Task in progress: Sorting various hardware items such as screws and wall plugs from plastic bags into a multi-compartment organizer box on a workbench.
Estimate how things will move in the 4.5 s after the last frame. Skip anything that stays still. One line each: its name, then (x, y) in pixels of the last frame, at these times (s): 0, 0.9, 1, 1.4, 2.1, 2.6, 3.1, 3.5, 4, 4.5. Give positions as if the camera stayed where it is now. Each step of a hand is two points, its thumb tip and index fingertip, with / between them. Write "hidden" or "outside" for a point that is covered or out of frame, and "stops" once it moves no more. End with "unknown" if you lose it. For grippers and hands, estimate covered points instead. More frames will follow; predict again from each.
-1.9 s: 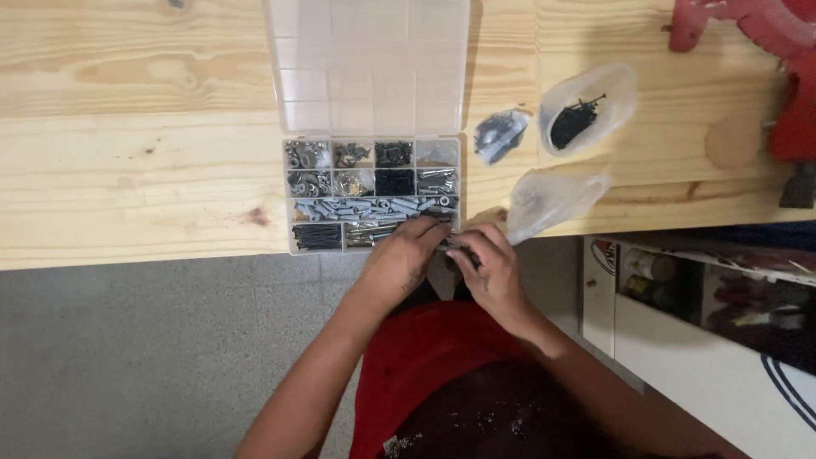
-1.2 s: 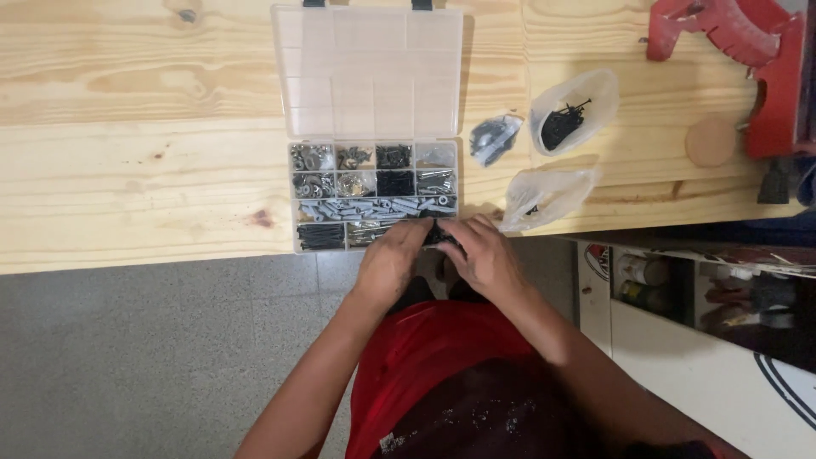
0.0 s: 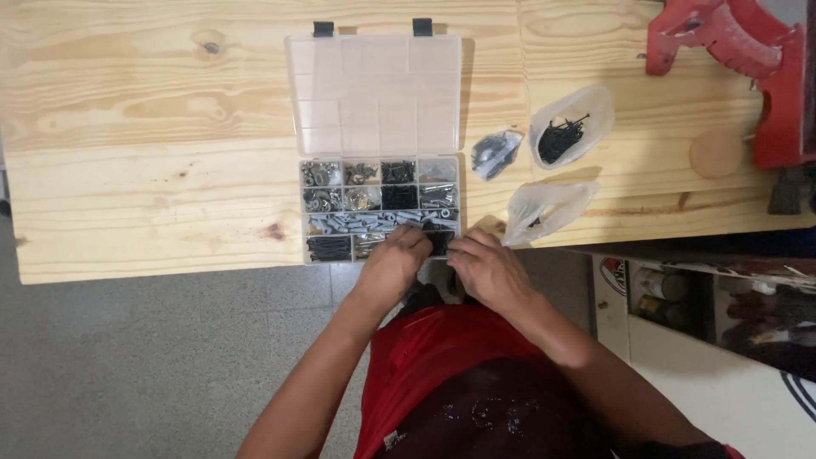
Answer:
bunch of black screws: (437, 240) (464, 233) (464, 233) (464, 233) (464, 233) hidden hidden hidden hidden hidden
bunch of black screws: hidden hidden hidden (573, 137) (633, 109) (447, 237) (442, 248) stops
left hand: (424, 250)/(427, 255) (438, 255)/(444, 242) (446, 255)/(453, 243) (459, 259)/(465, 244) (450, 266)/(451, 252) (444, 262)/(430, 247) (431, 258)/(433, 230) (433, 253)/(435, 249) (430, 260)/(437, 250) (448, 265)/(451, 250)
right hand: (449, 258)/(453, 262) (559, 171)/(569, 157) (561, 163)/(575, 158) (580, 119)/(593, 124) (635, 109)/(634, 91) (449, 238)/(450, 220) (437, 255)/(433, 237) (441, 255)/(441, 235) (457, 256)/(452, 247) (486, 240)/(483, 237)

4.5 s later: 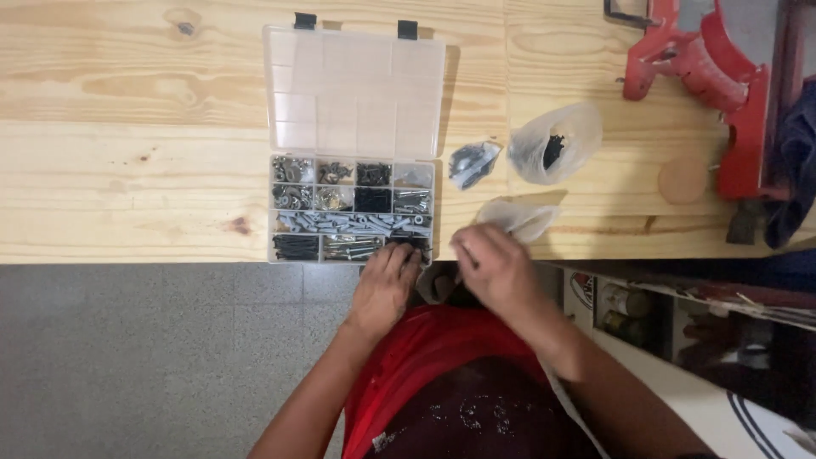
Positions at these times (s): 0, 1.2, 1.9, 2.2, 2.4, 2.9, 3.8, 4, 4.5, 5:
small knotted bag of grey hardware: (473, 164) (486, 159) (472, 148) (465, 139) (469, 139) (470, 138) (489, 155) (493, 155) (494, 157) (486, 163)
bunch of black screws: (411, 247) (411, 225) stops
left hand: (416, 270)/(420, 255) (409, 222)/(407, 212) (340, 162)/(353, 168) (347, 165)/(358, 156) (339, 167)/(342, 166) (453, 189)/(459, 187) (490, 163)/(492, 157) (488, 143)/(498, 169) (442, 164)/(450, 144) (385, 167)/(337, 155)
right hand: (454, 247)/(452, 244) (492, 154)/(482, 126) (470, 146)/(472, 115) (464, 144)/(455, 125) (470, 156)/(464, 135) (474, 155)/(471, 147) (509, 172)/(498, 148) (508, 177)/(498, 159) (529, 162)/(504, 146) (505, 173)/(486, 155)

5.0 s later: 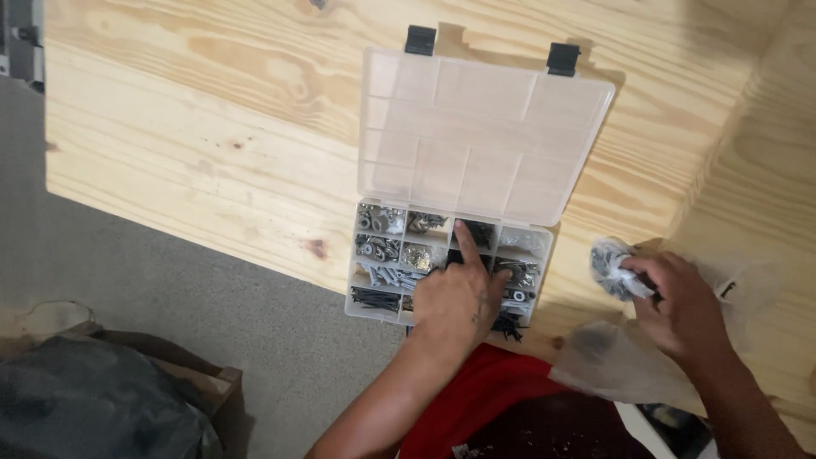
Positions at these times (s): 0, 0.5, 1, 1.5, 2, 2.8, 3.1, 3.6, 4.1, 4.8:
small knotted bag of grey hardware: (620, 269) (619, 269) (621, 271) (618, 270) (616, 266) (625, 266) (626, 262) (660, 247) (527, 275) (441, 274)
left hand: (510, 274)/(456, 223) (509, 273)/(455, 225) (520, 276)/(496, 239) (523, 284)/(497, 232) (522, 279)/(506, 240) (508, 244)/(511, 253) (520, 252)/(522, 261) (569, 280)/(554, 241) (526, 349)/(527, 309) (436, 304)/(438, 285)
right hand: (639, 299)/(625, 264) (632, 297)/(626, 267) (636, 296)/(628, 267) (631, 297)/(625, 267) (640, 294)/(625, 266) (665, 288)/(661, 282) (676, 286)/(674, 278) (726, 287)/(734, 260) (519, 313)/(516, 274) (425, 322)/(437, 287)

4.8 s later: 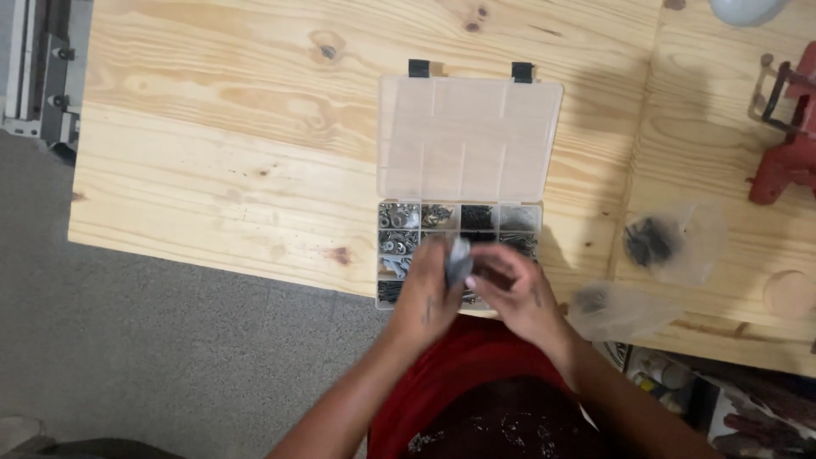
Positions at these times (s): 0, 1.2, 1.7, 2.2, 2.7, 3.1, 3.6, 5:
clear plastic organizer box: (462, 204) (462, 204) (462, 204) (465, 232) (459, 257) (461, 246) (458, 207) (465, 205)
small knotted bag of grey hardware: (456, 261) (452, 210) (613, 185) (604, 198) stops
small bag of brass screws: (440, 244) (440, 244) (440, 244) (440, 244) (440, 244) (440, 244) (435, 244) (539, 253)
left hand: (465, 272)/(466, 252) (439, 229)/(449, 213) (368, 237)/(359, 219) (416, 198)/(402, 149) (397, 308)/(414, 288) (386, 197)/(382, 174) (380, 152)/(358, 142) (445, 234)/(451, 238)
right hand: (461, 284)/(464, 256) (451, 225)/(462, 211) (631, 194)/(645, 195) (592, 237)/(650, 193) (542, 328)/(508, 290) (612, 263)/(680, 237) (454, 259)/(446, 252) (574, 241)/(575, 239)

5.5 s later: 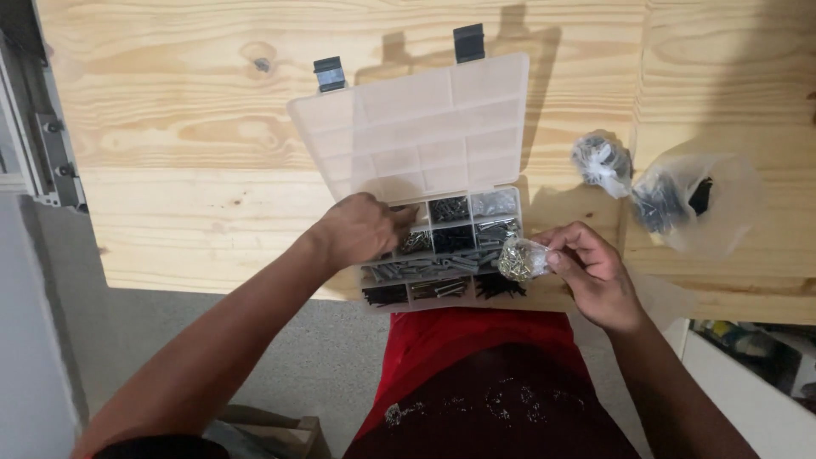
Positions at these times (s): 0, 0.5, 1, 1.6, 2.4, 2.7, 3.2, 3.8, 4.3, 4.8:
small bag of brass screws: (523, 259) (538, 258) (575, 225) (571, 219) (568, 214) (570, 214) (567, 216) (564, 221) stops
left hand: (373, 233)/(388, 233) (384, 225)/(382, 236) (392, 214)/(412, 213) (410, 223)/(399, 224) (407, 247)/(412, 248) (413, 262)/(429, 252) (384, 231)/(397, 221) (386, 239)/(394, 224) (389, 243)/(404, 226) (441, 255)/(425, 249)
right hand: (551, 253)/(551, 251) (565, 255)/(567, 255) (602, 230)/(604, 226) (597, 223)/(597, 220) (594, 217)/(596, 216) (595, 217)/(597, 216) (593, 219)/(594, 216) (584, 226)/(584, 225) stops

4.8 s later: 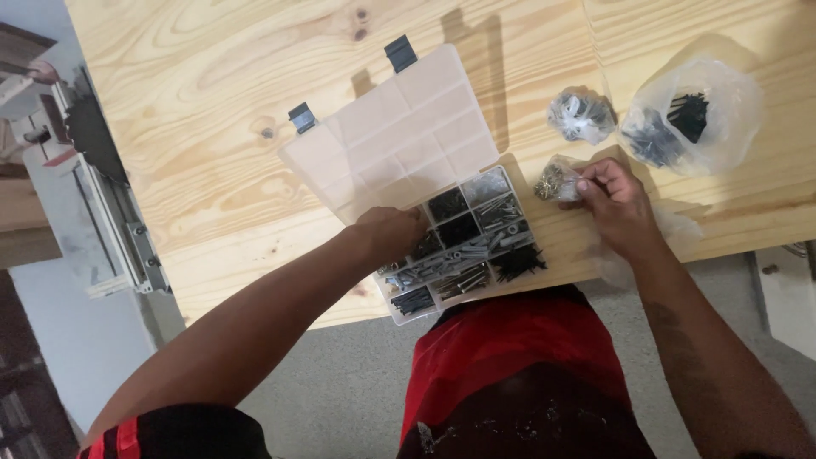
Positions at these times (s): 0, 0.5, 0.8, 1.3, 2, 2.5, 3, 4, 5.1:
small bag of brass screws: (557, 182) (557, 181) (556, 180) (557, 182) (557, 185) (556, 186) (554, 185) (552, 185) (544, 210)
left hand: (437, 242)/(426, 242) (421, 241)/(416, 235) (408, 268)/(426, 266) (397, 239)/(408, 232) (405, 236)/(402, 241) (402, 254)/(408, 238) (392, 221)/(387, 241) (419, 227)/(410, 233) (517, 281)/(522, 271)
right hand: (575, 184)/(577, 184) (580, 183)/(581, 185) (579, 183)/(580, 184) (579, 182)/(580, 183) (576, 187)/(577, 186) (574, 189)/(574, 189) (575, 186)/(577, 186) (571, 188)/(573, 185) (576, 207)/(567, 196)

